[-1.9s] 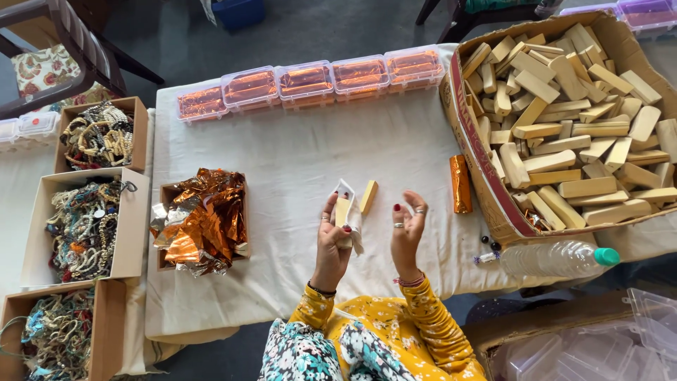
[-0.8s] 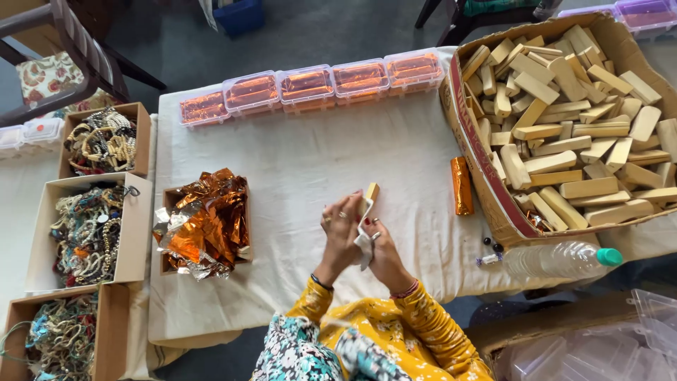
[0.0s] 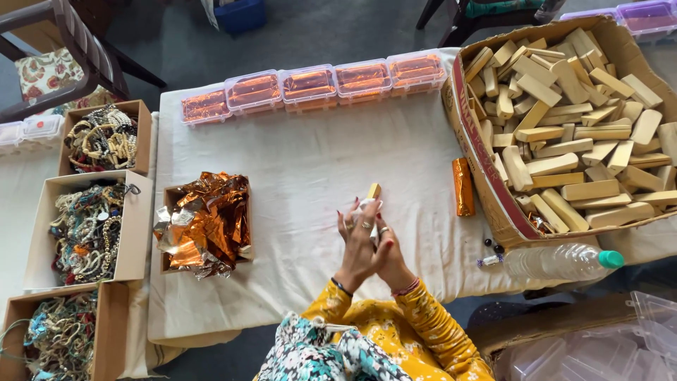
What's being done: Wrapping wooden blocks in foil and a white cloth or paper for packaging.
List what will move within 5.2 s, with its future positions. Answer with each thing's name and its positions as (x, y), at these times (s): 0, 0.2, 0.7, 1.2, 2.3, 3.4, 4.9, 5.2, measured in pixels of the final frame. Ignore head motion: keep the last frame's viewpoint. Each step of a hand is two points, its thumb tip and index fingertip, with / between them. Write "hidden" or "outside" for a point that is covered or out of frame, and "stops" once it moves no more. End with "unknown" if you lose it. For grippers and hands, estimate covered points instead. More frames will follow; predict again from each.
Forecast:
white cloth: (369, 212) (368, 225) (371, 242) (367, 234) (369, 224) (373, 225) (359, 228) (357, 202)
left hand: (394, 239)/(378, 202) (378, 225)/(357, 192) (364, 222)/(349, 195) (368, 231)/(359, 195) (367, 236)/(357, 206) (361, 227)/(350, 197) (361, 225)/(355, 198) (391, 250)/(372, 211)
right hand: (381, 218)/(360, 210) (368, 227)/(355, 216) (372, 219)/(354, 216) (366, 226)/(356, 213) (370, 224)/(354, 219) (390, 223)/(368, 213) (373, 225)/(356, 223) (377, 218)/(358, 214)

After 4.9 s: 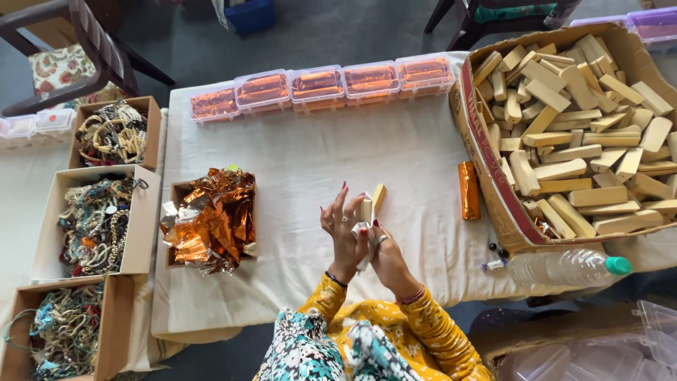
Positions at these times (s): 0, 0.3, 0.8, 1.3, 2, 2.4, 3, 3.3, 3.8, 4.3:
white cloth: (365, 228) (364, 201) (379, 215) (374, 218) (367, 214) (369, 227) (368, 245) (380, 233) (390, 233) (392, 233)
pale wooden block: (365, 213) hidden hidden hidden hidden hidden hidden hidden (391, 218) hidden
left hand: (368, 224)/(362, 196) (398, 249)/(379, 210) (401, 251)/(381, 216) (386, 235)/(371, 210) (373, 227)/(349, 190) (381, 247)/(368, 202) (368, 223)/(358, 190) (381, 238)/(379, 211) (378, 234)/(376, 210) (382, 242)/(385, 232)
right hand: (379, 225)/(362, 222) (384, 218)/(365, 213) (391, 214)/(360, 211) (385, 217)/(362, 212) (372, 232)/(363, 224) (377, 229)/(364, 218) (378, 230)/(363, 221) (389, 220)/(371, 212) (403, 214)/(385, 208) (406, 219)/(390, 217)

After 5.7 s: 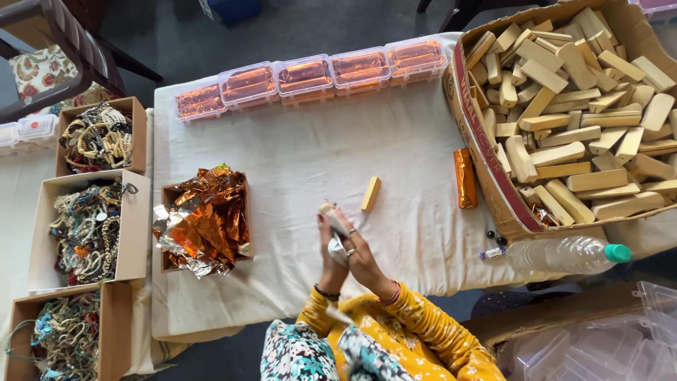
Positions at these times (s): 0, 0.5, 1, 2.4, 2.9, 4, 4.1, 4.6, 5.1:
white cloth: (337, 235) (332, 232) (332, 224) (375, 185) (376, 191) (387, 209) (380, 204) (364, 191) (361, 193)
pale wooden block: (328, 211) (332, 209) hidden hidden hidden (383, 188) (382, 191) (362, 174) (362, 180)
left hand: (326, 219)/(325, 204) (328, 215)/(339, 204) (339, 225)/(345, 204) (376, 219)/(369, 193) (372, 192)/(367, 162) (379, 191)/(371, 161) (370, 185)/(368, 157) (360, 188)/(351, 158) (358, 203)/(350, 183)
right hand: (347, 236)/(343, 213) (341, 241)/(336, 219) (341, 231)/(338, 199) (392, 165)/(387, 139) (382, 182)/(360, 165) (393, 185)/(364, 170) (391, 189)/(364, 174) (379, 188)/(353, 168) (388, 183)/(373, 167)

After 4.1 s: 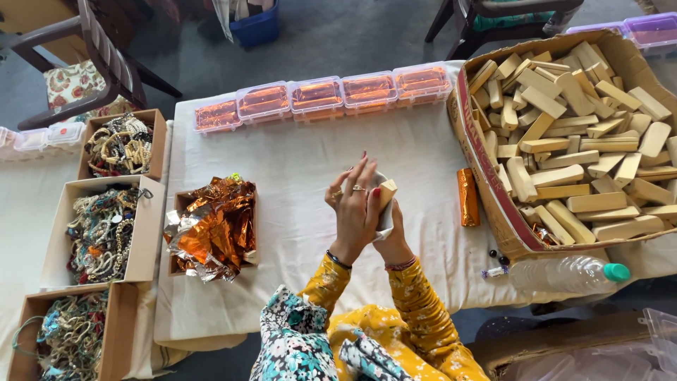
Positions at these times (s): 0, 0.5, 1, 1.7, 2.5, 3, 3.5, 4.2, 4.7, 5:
white cloth: (384, 212) (369, 197) (366, 199) (353, 200) (473, 186) (438, 187) (317, 196) (347, 183) (326, 201) (348, 185)
pale wooden block: (385, 195) (367, 180) (367, 187) (356, 239) (438, 260) (418, 246) (329, 178) (330, 192) (331, 203) (331, 211)
left hand: (375, 190)/(374, 164) (365, 194)/(358, 165) (363, 208)/(356, 190) (321, 205)/(321, 185) (421, 234)/(410, 212) (410, 257)/(413, 241) (314, 204)/(322, 191) (316, 185)/(349, 174) (299, 193)/(331, 170) (305, 186)/(345, 175)
right hand: (395, 197)/(369, 183) (383, 194)/(359, 175) (392, 190)/(378, 176) (374, 191)/(365, 185) (510, 182)/(500, 160) (466, 178)/(463, 167) (317, 228)/(309, 206) (339, 219)/(348, 185) (320, 248)/(323, 206) (332, 228)/(348, 186)

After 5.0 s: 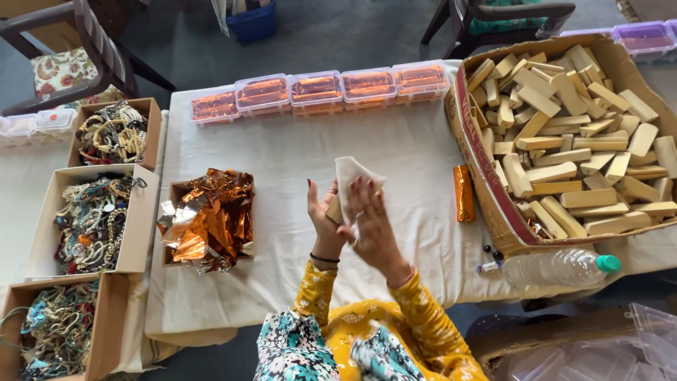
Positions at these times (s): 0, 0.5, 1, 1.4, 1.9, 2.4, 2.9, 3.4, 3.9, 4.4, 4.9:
white cloth: (355, 182) (345, 188) (340, 197) (340, 200) (360, 198) (343, 190) (342, 189) (359, 187) (362, 184) (360, 196) (396, 193)
pale wooden block: (335, 208) hidden hidden hidden hidden (346, 220) (353, 219) (361, 218) (362, 218) (363, 218) (397, 217)
left hand: (309, 183)/(349, 172) (316, 191)/(352, 179) (331, 206)/(349, 189) (326, 198)/(366, 183) (323, 199)/(356, 184) (313, 196)/(349, 179) (319, 196)/(345, 180) (339, 196)/(354, 203) (338, 196)/(350, 205) (341, 197)/(353, 202) (382, 215)/(385, 238)
right hand: (338, 225)/(355, 183) (335, 237)/(342, 195) (328, 248)/(331, 201) (328, 250)/(327, 204) (343, 235)/(337, 193) (348, 229)/(358, 181) (337, 242)/(342, 195) (382, 200)/(378, 185) (385, 199)/(382, 180) (384, 203)/(384, 185) (428, 189)/(412, 182)

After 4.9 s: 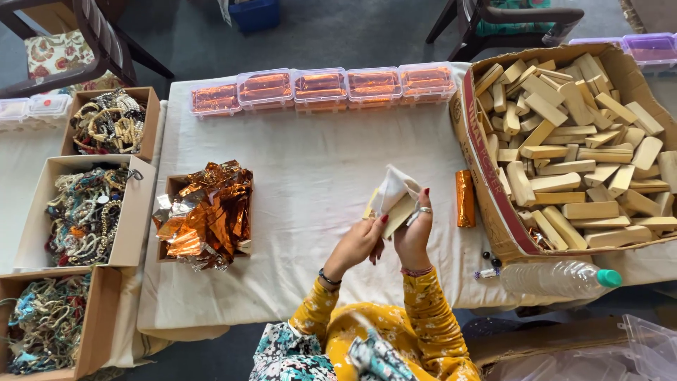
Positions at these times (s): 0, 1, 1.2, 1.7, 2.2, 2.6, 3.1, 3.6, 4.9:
white cloth: (397, 194) (342, 191) (326, 192) (336, 202) (370, 176) (337, 198) (335, 190) (345, 191) (419, 188)
pale wooden block: (397, 218) (334, 178) (338, 181) (348, 190) (359, 201) (325, 191) hidden hidden hidden
left hand: (382, 216)/(383, 238) (344, 203)/(349, 201) (328, 201)/(335, 192) (333, 199)/(343, 185) (360, 204)/(358, 186) (324, 197)/(334, 186) (338, 207)/(345, 190) (344, 202)/(354, 185) (378, 203)/(365, 184)
right hand: (429, 191)/(412, 183) (360, 218)/(359, 195) (340, 230)/(333, 197) (351, 224)/(346, 199) (388, 187)/(383, 177) (358, 213)/(351, 201) (334, 233)/(337, 199) (342, 227)/(353, 189) (416, 193)/(423, 191)

